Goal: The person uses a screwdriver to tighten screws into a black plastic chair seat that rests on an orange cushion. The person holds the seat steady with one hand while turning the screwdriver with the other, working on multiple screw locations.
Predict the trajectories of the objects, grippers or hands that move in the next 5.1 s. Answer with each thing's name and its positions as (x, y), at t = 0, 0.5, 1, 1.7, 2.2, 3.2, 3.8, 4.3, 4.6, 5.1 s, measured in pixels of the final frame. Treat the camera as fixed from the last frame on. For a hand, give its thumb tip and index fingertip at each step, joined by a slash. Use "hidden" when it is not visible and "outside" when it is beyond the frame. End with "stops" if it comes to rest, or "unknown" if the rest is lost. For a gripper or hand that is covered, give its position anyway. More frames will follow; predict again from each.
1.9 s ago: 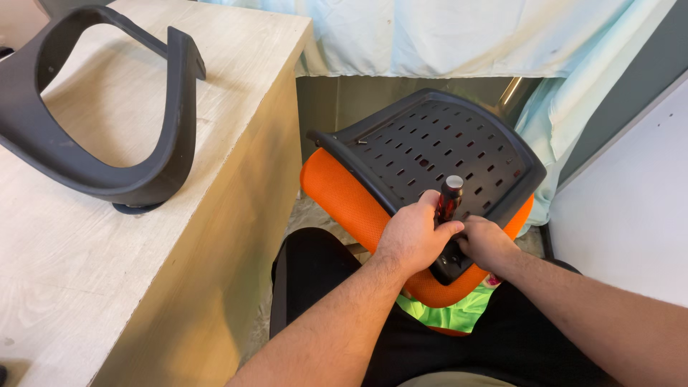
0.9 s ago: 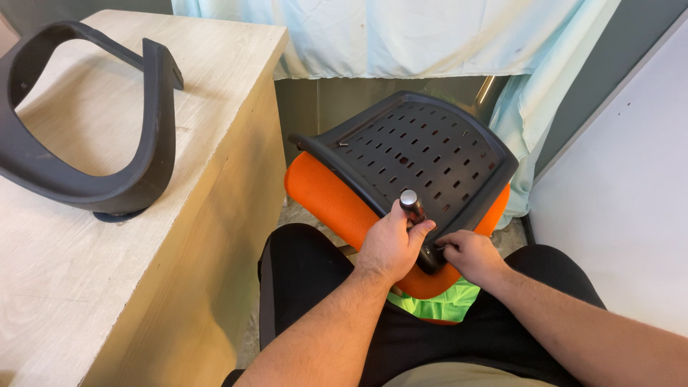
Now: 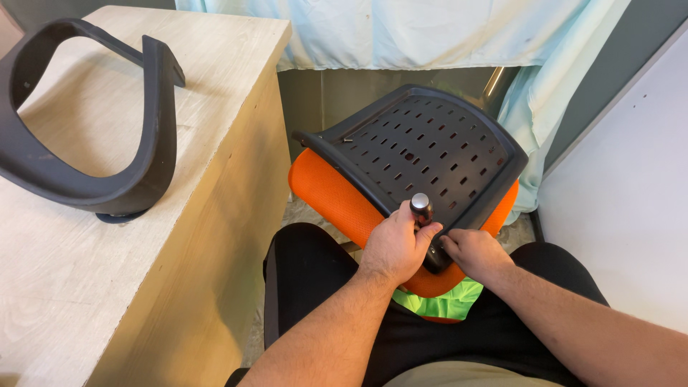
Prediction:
red and black screwdriver with silver cap: (421, 212) (423, 212) (430, 211) (433, 206) (427, 211) (426, 213) (425, 213) (428, 214) (430, 214) (466, 202)
right hand: (443, 239)/(451, 248) (449, 244)/(454, 246) (444, 234)/(446, 212) (437, 236)/(437, 231) (452, 243)/(447, 235) (448, 249)/(444, 245) (440, 239)/(447, 249) (442, 237)/(450, 244) (444, 239)/(449, 246) (453, 208)/(454, 195)

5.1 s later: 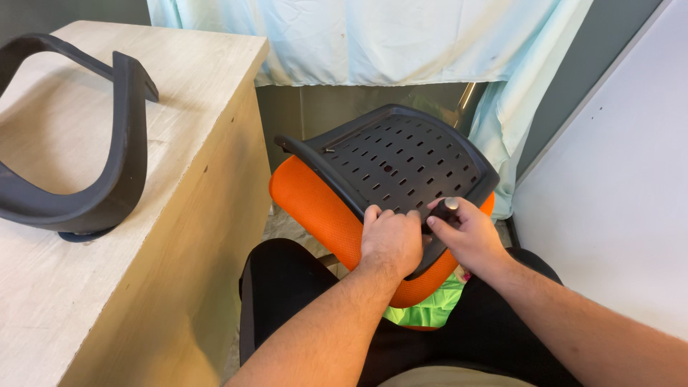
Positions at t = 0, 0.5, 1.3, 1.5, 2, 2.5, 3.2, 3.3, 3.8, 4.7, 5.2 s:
red and black screwdriver with silver cap: (443, 213) (468, 215) (468, 212) (465, 209) (452, 204) (453, 204) (445, 202) (445, 202) (446, 202) (441, 204) (441, 207)
left hand: (425, 237)/(412, 232) (416, 256)/(416, 253) (418, 255)/(418, 251) (417, 254)/(416, 251) (417, 249)/(418, 247) (418, 249)/(418, 246) (444, 226)/(432, 214) (442, 223)/(437, 209) stops
right hand: (431, 219)/(431, 207) (465, 207)/(465, 204) (467, 204)/(477, 193) (459, 203)/(478, 178) (459, 204)/(463, 170) (465, 208)/(463, 177) (458, 190)/(451, 173) (459, 183)/(447, 176) (464, 182)/(453, 177) (461, 191)/(449, 178) (452, 186)/(450, 183)

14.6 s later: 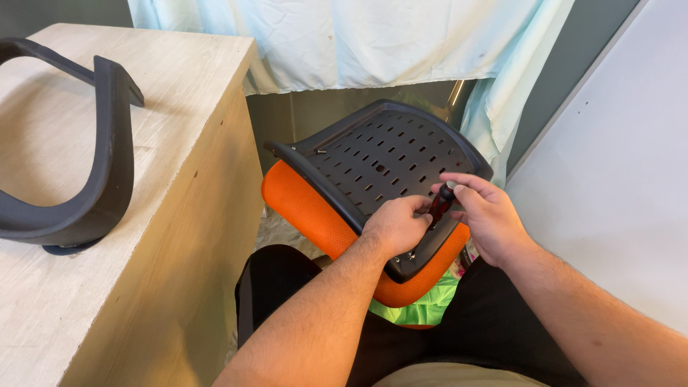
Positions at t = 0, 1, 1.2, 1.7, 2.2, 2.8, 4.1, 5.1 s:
left hand: (434, 218)/(435, 207) (437, 223)/(432, 207) (438, 230)/(428, 210) (440, 229)/(428, 209) (433, 223)/(432, 208) (440, 232)/(425, 212) (432, 224)/(429, 204) (437, 227)/(429, 210)
right hand: (458, 191)/(444, 182) (446, 194)/(444, 184) (443, 195)/(444, 186) (451, 188)/(436, 184) (450, 194)/(435, 184) (444, 191)/(435, 186) (449, 193)/(434, 181) (441, 192)/(439, 186)

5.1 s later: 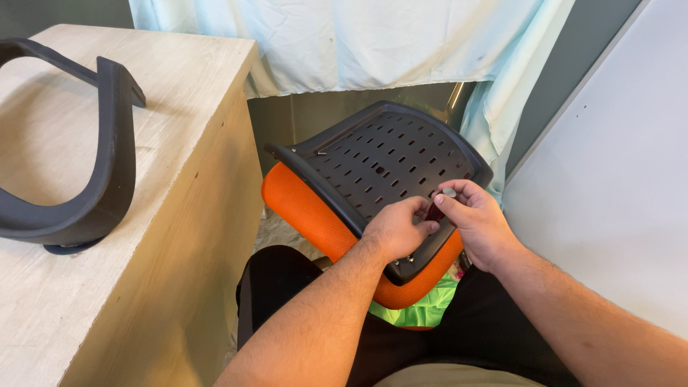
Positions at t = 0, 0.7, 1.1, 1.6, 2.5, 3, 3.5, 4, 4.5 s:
right hand: (440, 194)/(439, 189) (447, 197)/(436, 187) (438, 194)/(438, 189) (448, 200)/(438, 189) (449, 197)/(437, 182) (438, 196)/(438, 186) (447, 198)/(435, 185) (437, 208)/(424, 195) (434, 207)/(431, 191)

